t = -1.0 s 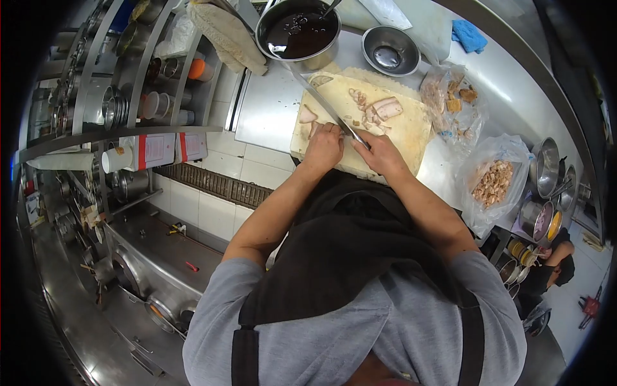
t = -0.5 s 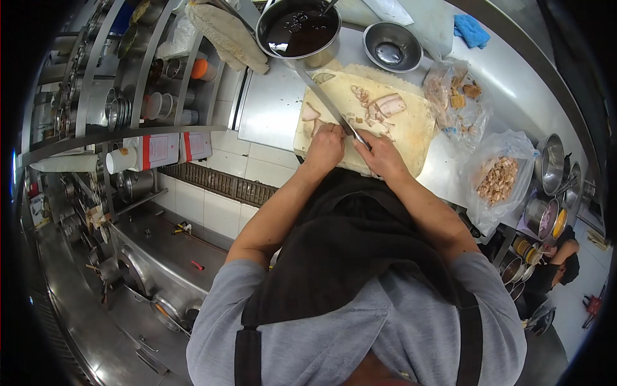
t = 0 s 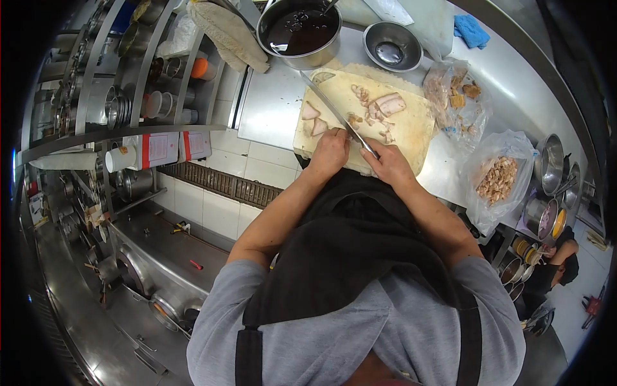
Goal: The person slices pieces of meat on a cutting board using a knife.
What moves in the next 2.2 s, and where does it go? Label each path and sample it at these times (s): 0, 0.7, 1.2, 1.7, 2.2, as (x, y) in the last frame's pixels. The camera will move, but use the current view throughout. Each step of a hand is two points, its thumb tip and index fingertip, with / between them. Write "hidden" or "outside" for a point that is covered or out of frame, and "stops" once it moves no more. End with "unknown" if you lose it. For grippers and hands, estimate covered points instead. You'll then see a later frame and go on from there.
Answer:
long kitchen knife: (336, 113) (334, 114) (334, 113) (341, 115) (353, 116)
small slice of meat: (347, 136) (346, 136) (345, 136) (329, 121) (314, 108)
left hand: (346, 141)/(345, 137) (344, 141)/(343, 138) (344, 140)/(343, 139) (317, 121)/(315, 117) (313, 112)/(305, 105)
right hand: (363, 151)/(363, 142) (362, 153)/(360, 142) (358, 150)/(357, 140) (368, 157)/(369, 150) (379, 155)/(381, 145)

